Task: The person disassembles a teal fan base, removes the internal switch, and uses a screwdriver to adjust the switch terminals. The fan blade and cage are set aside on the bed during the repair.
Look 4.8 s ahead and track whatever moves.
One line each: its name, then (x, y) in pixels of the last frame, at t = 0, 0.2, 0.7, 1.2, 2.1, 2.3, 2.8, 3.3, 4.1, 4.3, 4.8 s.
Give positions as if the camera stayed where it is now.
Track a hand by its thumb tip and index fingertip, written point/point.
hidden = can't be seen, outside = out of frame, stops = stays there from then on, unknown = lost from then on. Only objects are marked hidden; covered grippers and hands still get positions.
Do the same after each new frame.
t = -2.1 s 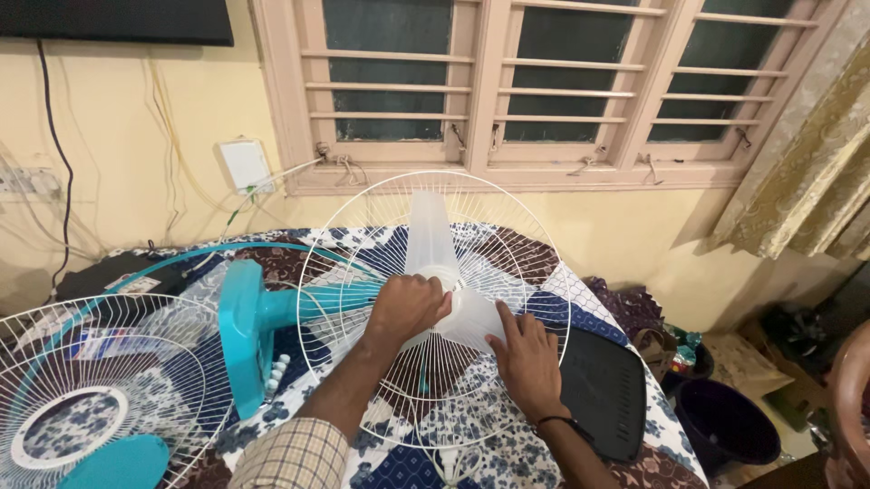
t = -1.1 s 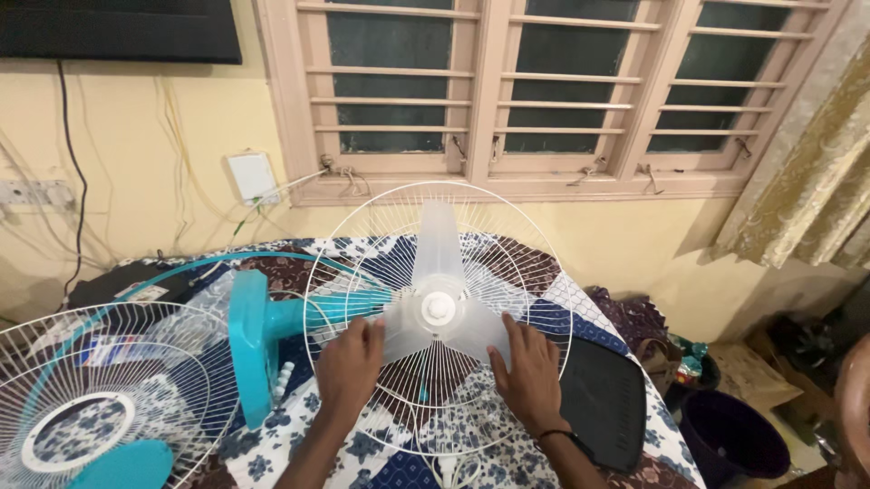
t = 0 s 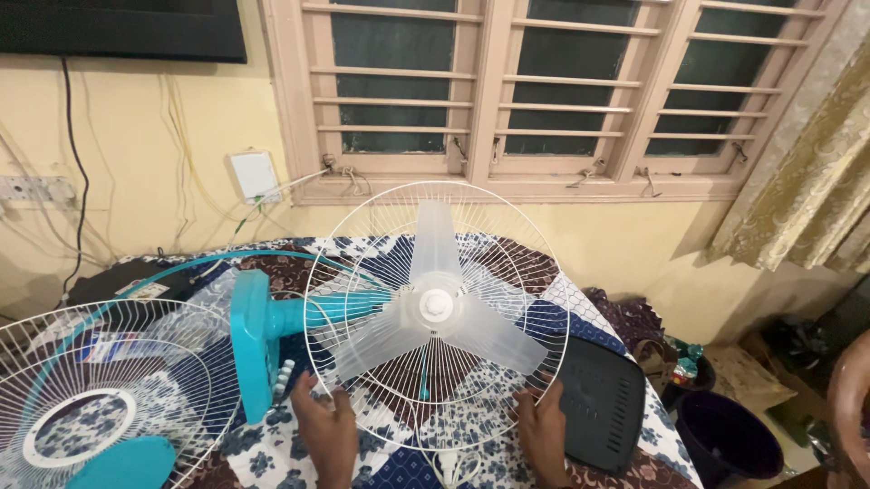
left hand: (340, 388)/(306, 374) (339, 395)/(322, 376) (296, 410)/(271, 394) (254, 404)/(237, 387) (263, 414)/(239, 407) (302, 421)/(284, 410) (340, 439)/(325, 409) (327, 413)/(302, 376) (285, 387)/(241, 373) (285, 369)/(221, 351) (309, 375)/(284, 351)
right hand: (528, 391)/(538, 383) (529, 388)/(538, 387) (507, 405)/(559, 391) (507, 401)/(525, 387) (508, 396)/(533, 378) (512, 417)/(541, 406) (459, 421)/(473, 391) (389, 403)/(408, 354) (384, 439)/(380, 396) (394, 429)/(380, 403) (450, 398)/(409, 390)

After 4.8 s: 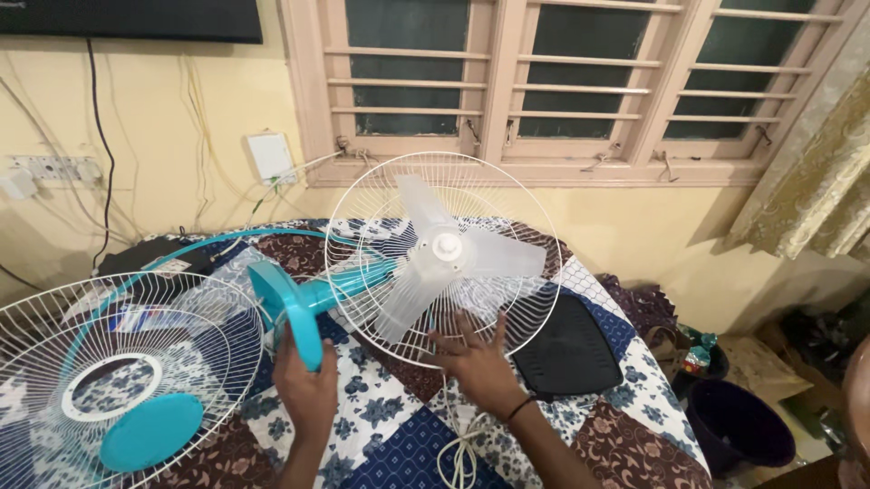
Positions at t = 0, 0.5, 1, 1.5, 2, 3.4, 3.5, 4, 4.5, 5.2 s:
teal table fan with white blade and rear cage: (394, 272) (397, 272) (401, 275) (397, 273) (400, 276) (406, 281) (407, 279) (411, 277) (410, 273) (411, 286)
left hand: (328, 342)/(304, 320) (417, 392)/(397, 350) (325, 350)/(308, 335) (280, 302)/(314, 312) (297, 317)/(329, 315) (345, 315)/(356, 314) (338, 314)/(347, 329) (353, 392)/(343, 373) (339, 395)/(329, 382) (386, 401)/(338, 363)
right hand: (460, 368)/(421, 360) (505, 334)/(477, 323) (478, 363)/(477, 334) (410, 379)/(426, 341) (439, 370)/(437, 345) (471, 306)/(472, 303) (473, 305)/(473, 307) (473, 313)/(480, 307) (472, 336)/(488, 312) (467, 332)/(488, 310)

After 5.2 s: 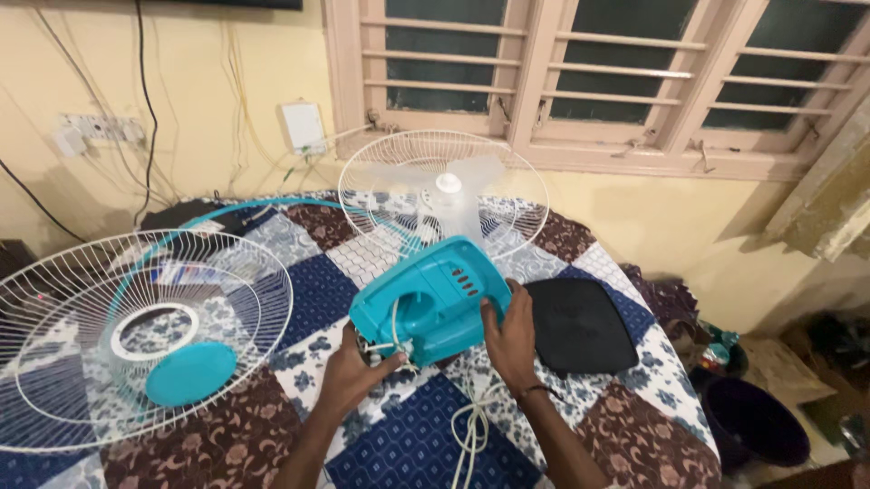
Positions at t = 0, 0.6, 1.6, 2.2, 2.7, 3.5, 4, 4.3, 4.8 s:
black switch block with white buttons: hidden hidden (410, 357) (437, 335) (438, 333) (451, 327) (449, 317) stops
left hand: (404, 358)/(360, 321) (373, 352)/(327, 313) (373, 330)/(385, 321) (380, 363)/(362, 328) (360, 350)/(352, 343) (379, 347)/(370, 315) (349, 326)/(325, 309) (337, 296)/(338, 292) (324, 353)/(312, 335)
right hand: (487, 299)/(508, 279) (501, 311)/(531, 290) (422, 372)/(427, 352) (447, 339)/(439, 341) (446, 342)/(451, 332) (453, 340)/(463, 317) (451, 329)/(461, 308) (450, 330)/(460, 308) (446, 323)/(458, 303)

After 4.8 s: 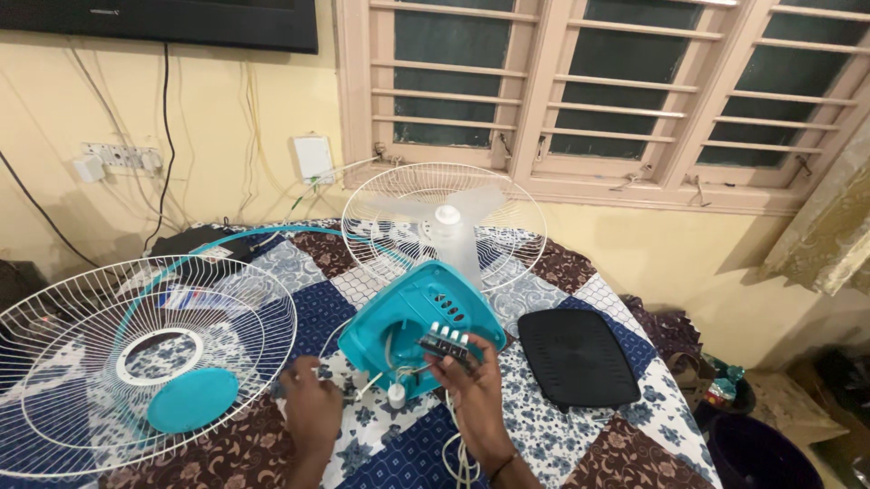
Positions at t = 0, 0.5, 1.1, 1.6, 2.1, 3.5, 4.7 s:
black switch block with white buttons: (449, 345) (458, 331) (460, 333) (462, 337) (463, 333) (443, 317) (451, 315)
left hand: (326, 384)/(315, 365) (379, 418)/(371, 398) (372, 369)/(346, 350) (368, 348)/(325, 318) (448, 340)/(444, 250) (434, 329)/(428, 254) (440, 314)/(432, 256)
right hand: (448, 357)/(460, 336) (454, 345)/(473, 326) (459, 349)/(476, 330) (460, 352)/(476, 332) (469, 353)/(476, 336) (463, 343)/(462, 345) (468, 352)/(475, 346)

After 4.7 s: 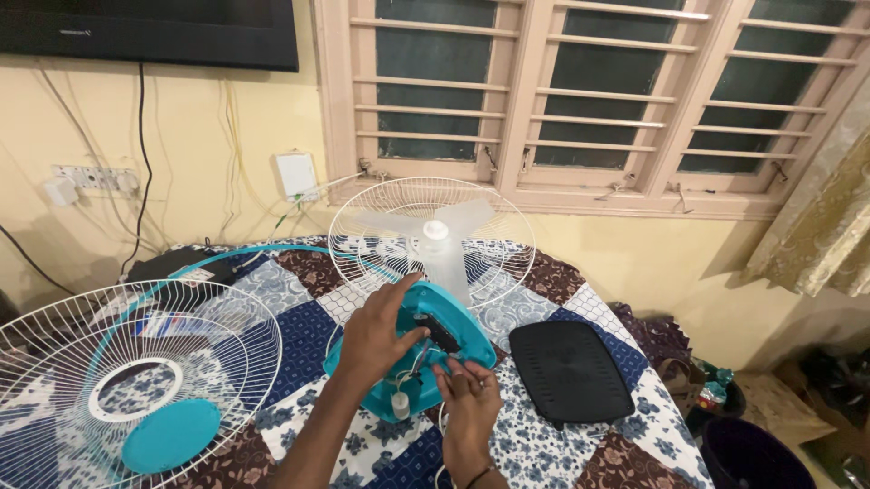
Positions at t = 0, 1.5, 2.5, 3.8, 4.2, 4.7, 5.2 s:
left hand: (428, 334)/(417, 275) (430, 339)/(416, 279) (429, 334)/(410, 280) (435, 331)/(400, 282) (436, 332)/(400, 283) (439, 330)/(403, 284) (443, 333)/(410, 286)
right hand: (458, 370)/(465, 365) (466, 364)/(495, 334) (456, 349)/(483, 331) (456, 373)/(464, 364) (461, 357)/(463, 355) (465, 351)/(469, 355) (497, 378)/(501, 368)

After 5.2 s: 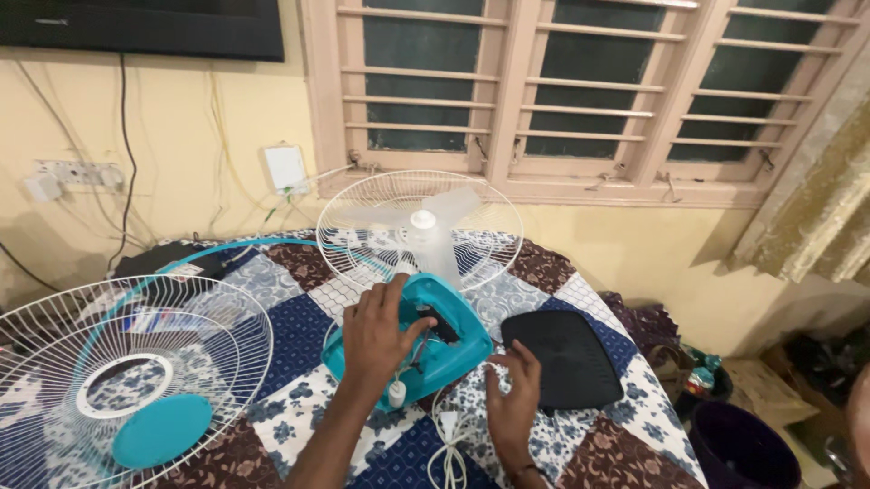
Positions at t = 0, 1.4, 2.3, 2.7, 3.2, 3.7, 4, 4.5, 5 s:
small screw: hidden hidden hidden hidden (472, 340) (425, 314) stops
right hand: (489, 367)/(493, 358) (554, 400)/(552, 393) (515, 382)/(511, 375) (516, 377)/(511, 375) (473, 347)/(471, 341) (432, 319)/(431, 311) stops

